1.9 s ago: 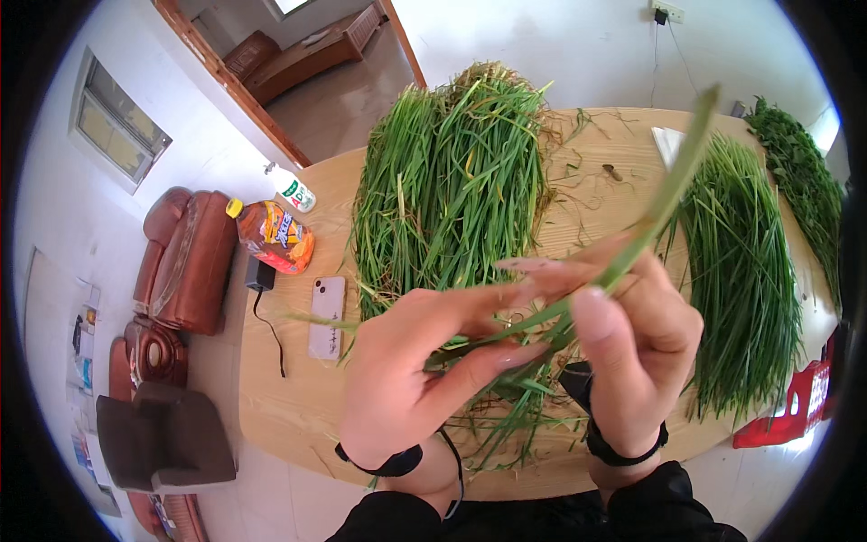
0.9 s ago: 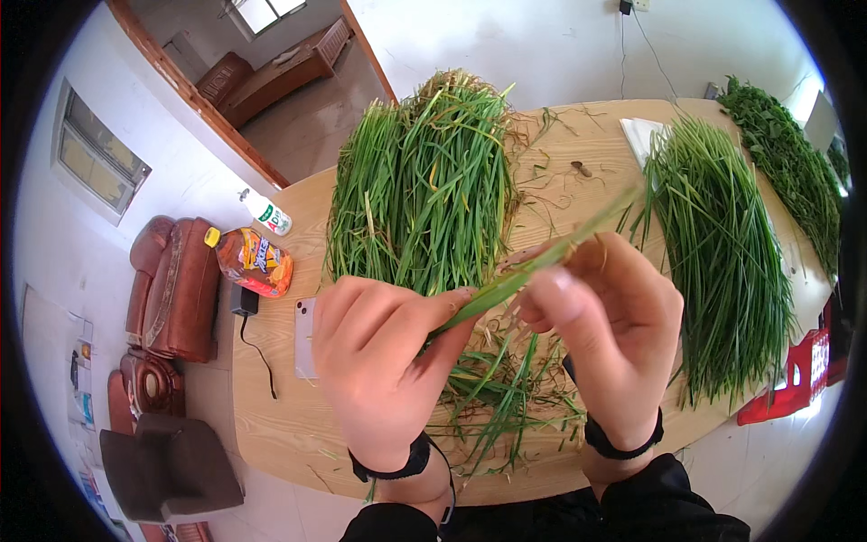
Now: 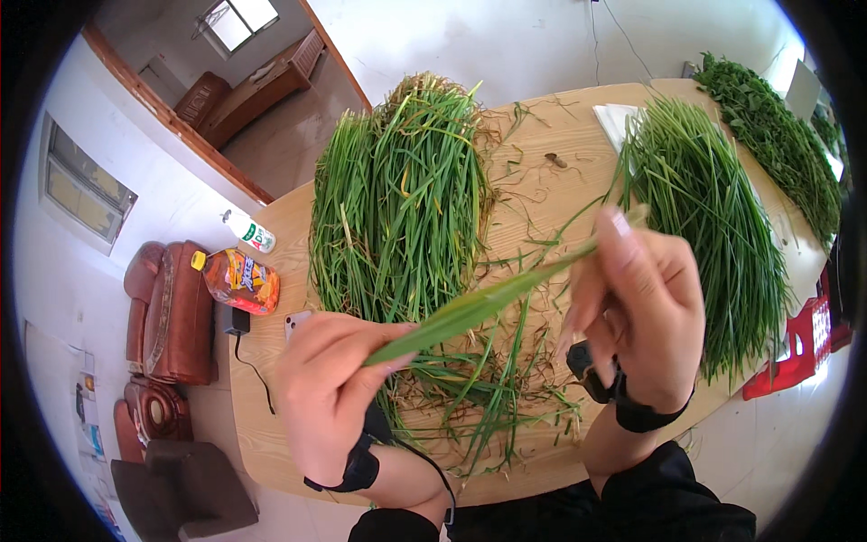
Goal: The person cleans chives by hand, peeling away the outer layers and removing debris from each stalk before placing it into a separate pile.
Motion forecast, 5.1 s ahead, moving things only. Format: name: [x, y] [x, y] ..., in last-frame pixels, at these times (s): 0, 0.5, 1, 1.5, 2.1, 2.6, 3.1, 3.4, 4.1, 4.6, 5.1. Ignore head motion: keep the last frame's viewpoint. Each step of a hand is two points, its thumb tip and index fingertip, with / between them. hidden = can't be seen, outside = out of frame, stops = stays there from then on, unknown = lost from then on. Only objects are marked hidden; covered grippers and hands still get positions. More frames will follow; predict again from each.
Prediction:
green chive stalk: [454, 318] [417, 328] [444, 352] [473, 374] [466, 353] [384, 308] [465, 354] [467, 373] [436, 375] [430, 383] [442, 366]
left hand: [407, 365]/[400, 332] [356, 374]/[355, 347] [350, 387]/[342, 337] [398, 395]/[394, 346] [384, 377]/[347, 353] [290, 344]/[282, 357] [368, 350]/[360, 350] [382, 350]/[362, 297] [388, 349]/[391, 339] [167, 382]/[185, 352] unknown

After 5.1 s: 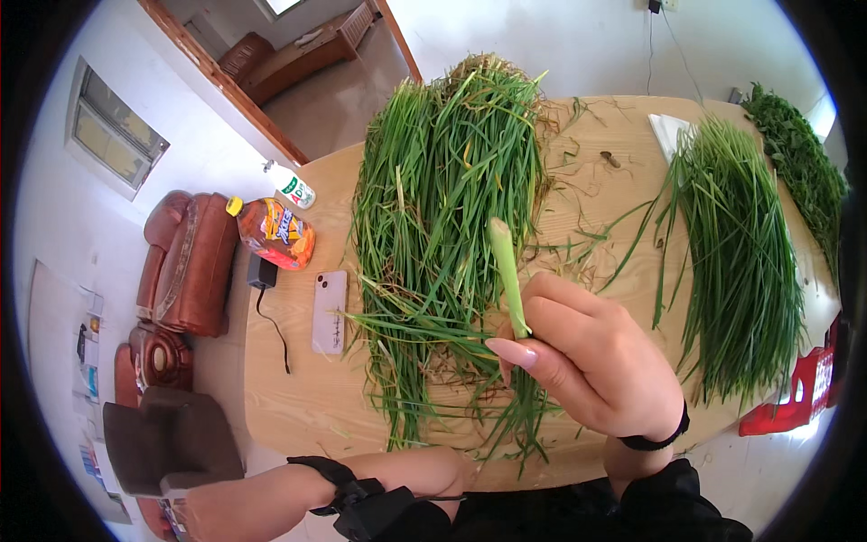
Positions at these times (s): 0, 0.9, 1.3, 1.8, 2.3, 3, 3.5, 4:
green chive stalk: [520, 329] [526, 369] [537, 390] [525, 362] [508, 364] [308, 100] [577, 191] [571, 192]
left hand: outside [484, 408]/[473, 333] [485, 389]/[491, 361] [448, 285]/[424, 271] [150, 419]/[122, 306] [212, 289]/[202, 259] [323, 233]/[321, 209] [251, 259]/[255, 231]
right hand: [505, 356]/[530, 348] [521, 391]/[526, 355] [545, 446]/[572, 330] [511, 405]/[565, 345] [491, 401]/[552, 337] [675, 203]/[711, 167] [685, 157]/[632, 152] [736, 164]/[664, 158]

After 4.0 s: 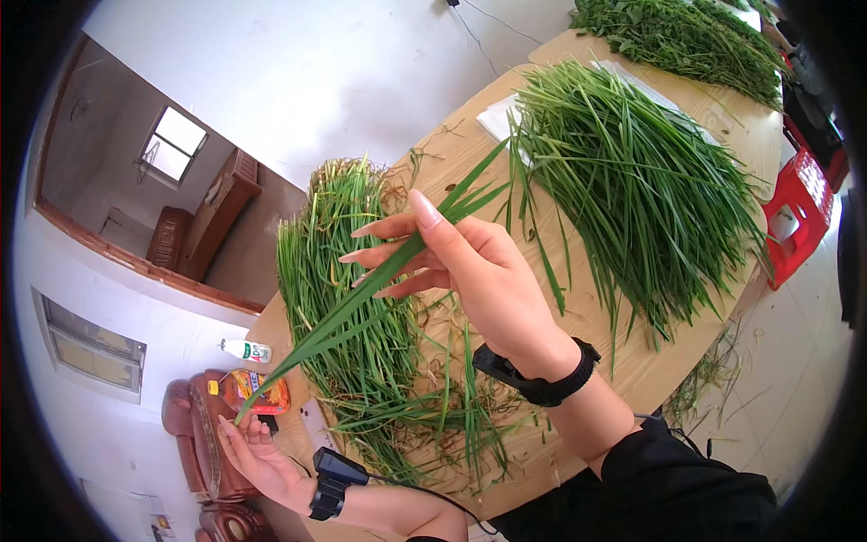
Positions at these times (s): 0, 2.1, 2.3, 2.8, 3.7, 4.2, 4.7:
green chive stalk: [363, 294] [645, 4] hidden hidden hidden hidden hidden
green chive stalk: hidden hidden hidden hidden [375, 393] [352, 382] [337, 387]
left hand: [225, 429]/[221, 410] [336, 349]/[332, 341] [336, 349]/[328, 341] [279, 382]/[286, 372] [358, 380]/[339, 363] [301, 387]/[299, 379] [322, 392]/[338, 384]
right hand: [429, 193]/[375, 243] [631, 9]/[637, 2] [548, 72]/[553, 45] [430, 338]/[450, 312] [375, 382]/[366, 368] [375, 384]/[369, 373] [367, 393]/[360, 367]

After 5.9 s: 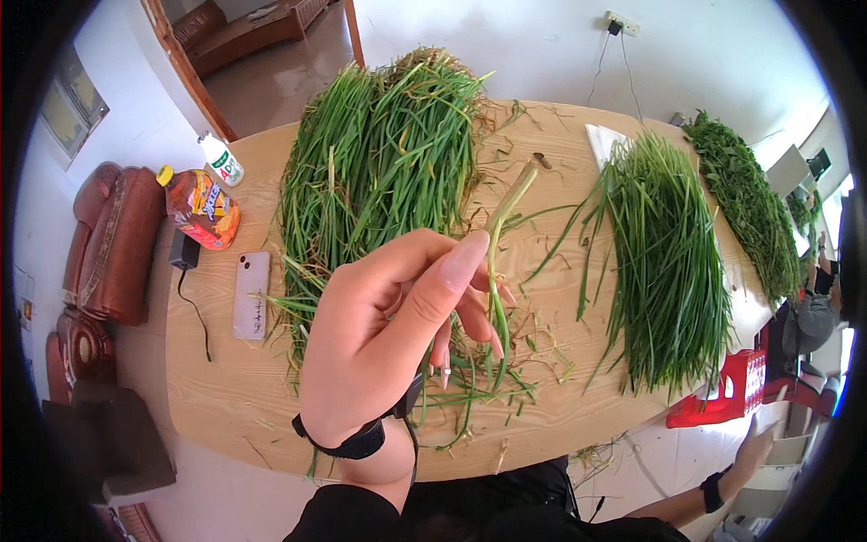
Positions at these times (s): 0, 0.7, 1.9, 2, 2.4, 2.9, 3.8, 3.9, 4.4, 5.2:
green chive stalk: [497, 305] [524, 308] [533, 260] [537, 256] [519, 278] [487, 273] [577, 326] [582, 325] [537, 324] [519, 319]
left hand: [465, 253]/[488, 284] [511, 266]/[508, 224] [518, 280]/[528, 279] [512, 275]/[524, 274] [493, 273]/[516, 304] [448, 260]/[510, 339] [565, 306]/[536, 402] [571, 296]/[548, 395] [580, 324]/[556, 337] [541, 331]/[526, 324]
right hand: [753, 418]/[780, 417] [517, 332]/[527, 302] [565, 272]/[581, 243] [572, 263]/[582, 248] [764, 288]/[777, 273] [750, 377]/[773, 360] [740, 389]/[773, 393] [725, 397]/[753, 396] [602, 287]/[594, 274] [570, 284]/[579, 232]

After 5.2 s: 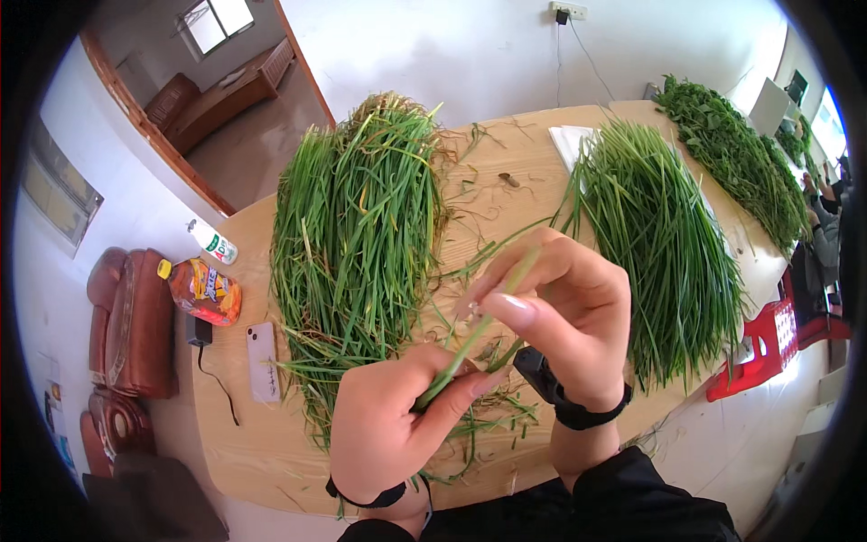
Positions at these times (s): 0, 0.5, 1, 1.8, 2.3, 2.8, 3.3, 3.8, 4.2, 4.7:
green chive stalk: [447, 374] [530, 387] [434, 369] [490, 377] [468, 357] [290, 316] [278, 324] [238, 275] [232, 267] [599, 105]
left hand: [486, 377]/[470, 371] [523, 442]/[492, 404] [423, 398]/[414, 380] [463, 396]/[449, 375] [442, 381]/[419, 363] [254, 304]/[314, 337] [204, 309]/[247, 323] [170, 346]/[176, 326] [184, 337]/[188, 317] [570, 69]/[581, 100]
right hand: [482, 340]/[488, 283] [629, 264]/[609, 255] [745, 245]/[731, 228] [721, 222]/[702, 251] [573, 259]/[538, 255] [500, 285]/[491, 229] [420, 345]/[426, 340] [511, 272]/[504, 241] [371, 386]/[364, 336] [452, 530]/[428, 477]

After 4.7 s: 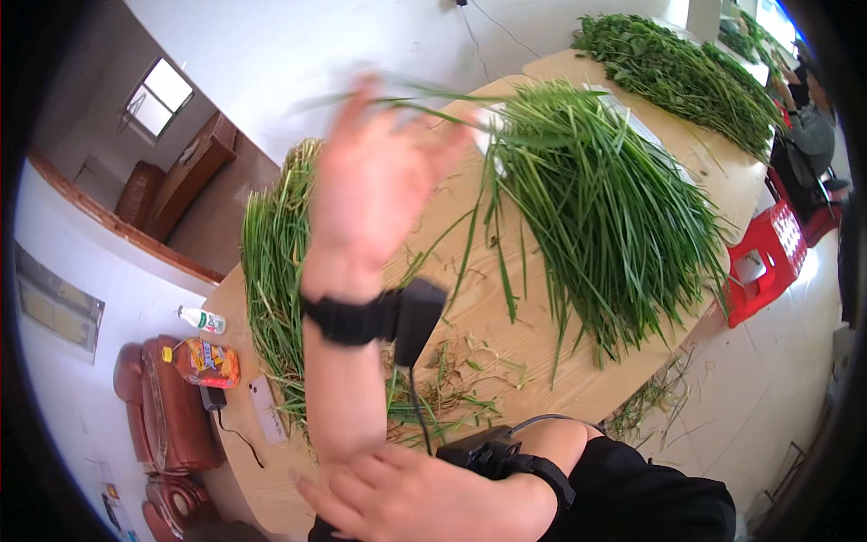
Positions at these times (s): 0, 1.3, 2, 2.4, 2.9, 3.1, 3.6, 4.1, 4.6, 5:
green chive stalk: hidden hidden [299, 413] [275, 371] [355, 340] [361, 340] [364, 393] [344, 397] [371, 392] [283, 350]
left hand: [371, 101]/[428, 107] [254, 298]/[247, 307] [250, 399]/[231, 395] [276, 377]/[197, 350] [374, 380]/[309, 322] [369, 380]/[353, 368] [356, 423]/[368, 418] [330, 436]/[349, 443] [374, 420]/[369, 416] [264, 412]/[295, 361]
right hand: [367, 511]/[327, 464] [390, 524]/[334, 482] [380, 523]/[333, 479] [315, 406]/[294, 336] [343, 311]/[342, 303] [343, 311]/[367, 314] [431, 259]/[417, 267] [775, 317]/[784, 314] [423, 373]/[436, 354] [314, 385]/[316, 369]

